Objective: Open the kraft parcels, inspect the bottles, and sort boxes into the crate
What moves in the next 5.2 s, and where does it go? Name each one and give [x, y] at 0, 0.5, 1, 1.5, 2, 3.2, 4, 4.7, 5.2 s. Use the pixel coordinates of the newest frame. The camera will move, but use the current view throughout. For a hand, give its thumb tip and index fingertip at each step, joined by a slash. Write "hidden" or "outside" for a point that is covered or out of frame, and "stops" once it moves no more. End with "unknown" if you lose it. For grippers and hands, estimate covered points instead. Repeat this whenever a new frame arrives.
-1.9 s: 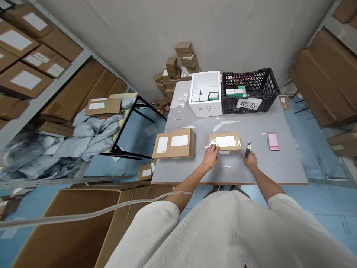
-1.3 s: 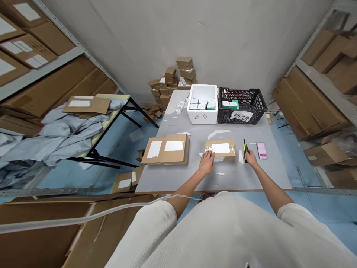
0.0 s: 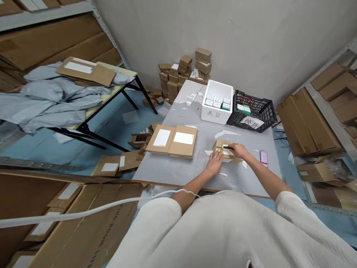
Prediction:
black and yellow utility knife: [228, 147] [228, 147] [227, 147] [234, 148] hidden [250, 154] [243, 156] [248, 162] [245, 160]
left hand: [219, 166]/[225, 154] [218, 166]/[225, 154] [218, 166]/[224, 154] [217, 166]/[223, 155] [216, 165]/[223, 154] [228, 159]/[229, 152] [224, 162]/[227, 154] [227, 159]/[230, 147] [228, 151]/[229, 147]

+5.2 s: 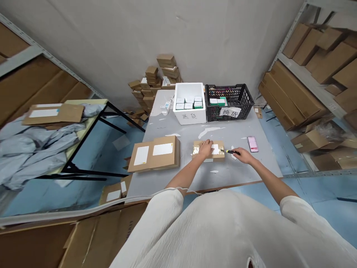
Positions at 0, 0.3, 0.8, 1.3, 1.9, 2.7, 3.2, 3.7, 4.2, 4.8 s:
black and yellow utility knife: [231, 152] [231, 151] [230, 151] [230, 150] [226, 141] [217, 145] [218, 140] [217, 138] [222, 150] [228, 145]
left hand: [212, 148]/[213, 144] [213, 149]/[213, 144] [212, 148]/[214, 142] [212, 148]/[213, 142] [212, 155]/[211, 147] [203, 152]/[203, 149] [215, 153]/[211, 146] [212, 162]/[215, 147] [206, 158]/[214, 147] [212, 155]/[216, 147]
right hand: [234, 153]/[231, 152] [233, 154]/[231, 151] [232, 154]/[230, 150] [233, 153]/[231, 149] [228, 145]/[227, 141] [219, 148]/[219, 145] [220, 144]/[219, 142] [217, 142]/[218, 141] [222, 150]/[222, 150] [231, 147]/[231, 149]

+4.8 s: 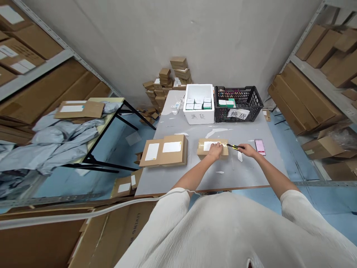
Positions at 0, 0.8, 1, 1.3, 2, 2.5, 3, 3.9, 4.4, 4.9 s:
small taped kraft parcel: [213, 147] [212, 148] [213, 148] [213, 148] [214, 147] [213, 148] [213, 148] [213, 148] [214, 149] [220, 156]
black and yellow utility knife: [235, 147] [235, 149] [235, 148] [235, 152] [236, 150] [234, 149] [236, 149] [236, 147] [228, 146] [235, 145]
left hand: [218, 155]/[222, 148] [218, 156]/[222, 149] [218, 156]/[222, 149] [218, 156]/[222, 148] [218, 147]/[220, 141] [219, 147]/[222, 139] [218, 148]/[222, 139] [216, 154]/[213, 143] [207, 156]/[203, 145] [213, 149]/[208, 145]
right hand: [238, 149]/[237, 150] [236, 150]/[238, 153] [236, 150]/[237, 152] [235, 152]/[238, 154] [237, 152]/[236, 150] [235, 152]/[234, 149] [237, 152]/[236, 148] [236, 150]/[237, 148] [227, 150]/[228, 149] [234, 148]/[235, 147]

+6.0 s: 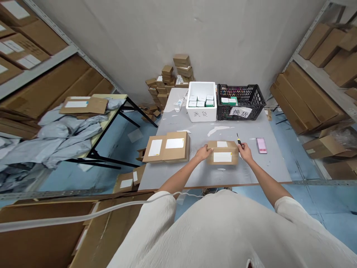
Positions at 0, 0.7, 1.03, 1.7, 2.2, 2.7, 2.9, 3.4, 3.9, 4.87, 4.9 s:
small taped kraft parcel: [223, 153] [222, 145] stops
black and yellow utility knife: [240, 142] [235, 138] [224, 141] [220, 141] [226, 140] [241, 140] [249, 141] [244, 141] [241, 141] [243, 146] [243, 146]
left hand: [212, 149]/[209, 148] [212, 153]/[216, 148] [212, 154]/[217, 147] [212, 154]/[217, 147] [213, 152]/[216, 146] [214, 150]/[215, 146] [214, 150]/[215, 147] [224, 150]/[226, 145] [222, 153]/[226, 144] stops
right hand: [238, 144]/[239, 145] [237, 140]/[235, 140] [225, 143]/[223, 142] [218, 143]/[219, 143] [227, 142]/[228, 143] [244, 141]/[243, 143] [250, 142]/[251, 143] [247, 144]/[246, 144] [245, 142]/[243, 143] [243, 147]/[245, 149] [243, 147]/[245, 149]

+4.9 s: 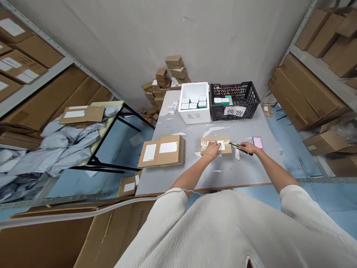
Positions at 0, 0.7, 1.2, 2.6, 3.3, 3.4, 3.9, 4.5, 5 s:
small taped kraft parcel: [216, 146] [216, 145] [216, 146] [214, 149] [212, 148] [212, 148] [208, 147] stops
black and yellow utility knife: [238, 147] [239, 147] [237, 146] [221, 141] [222, 139] [224, 138] [227, 148] [230, 144] [228, 143]
left hand: [218, 155]/[220, 146] [218, 145]/[221, 139] [216, 145]/[220, 137] unknown
right hand: [238, 148]/[241, 150] [240, 150]/[238, 146] [238, 149]/[236, 145] [223, 144]/[223, 142] [223, 143]/[224, 143] [223, 142]/[224, 142] [224, 145]/[226, 146] [233, 146]/[232, 146] [231, 143]/[228, 143]

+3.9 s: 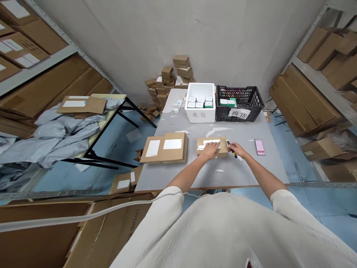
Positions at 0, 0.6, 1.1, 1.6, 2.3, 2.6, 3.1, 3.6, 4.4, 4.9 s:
black and yellow utility knife: [231, 148] [234, 145] [231, 144] [231, 146] [234, 145] [233, 149] [232, 148] [235, 146] [243, 150] [240, 155]
left hand: [216, 154]/[220, 144] [219, 155]/[221, 148] [219, 156]/[221, 148] [219, 156]/[221, 148] [216, 145]/[219, 139] [217, 147]/[218, 139] [217, 145]/[219, 138] [217, 146]/[218, 139] [218, 149]/[217, 142] [211, 156]/[210, 148]
right hand: [228, 145]/[229, 147] [236, 147]/[235, 147] [234, 144]/[231, 144] [233, 148]/[232, 147] [237, 146]/[236, 147] [236, 151]/[232, 147] [234, 150]/[231, 146] [236, 149]/[233, 146] [244, 154]/[245, 152] [238, 158]/[240, 156]

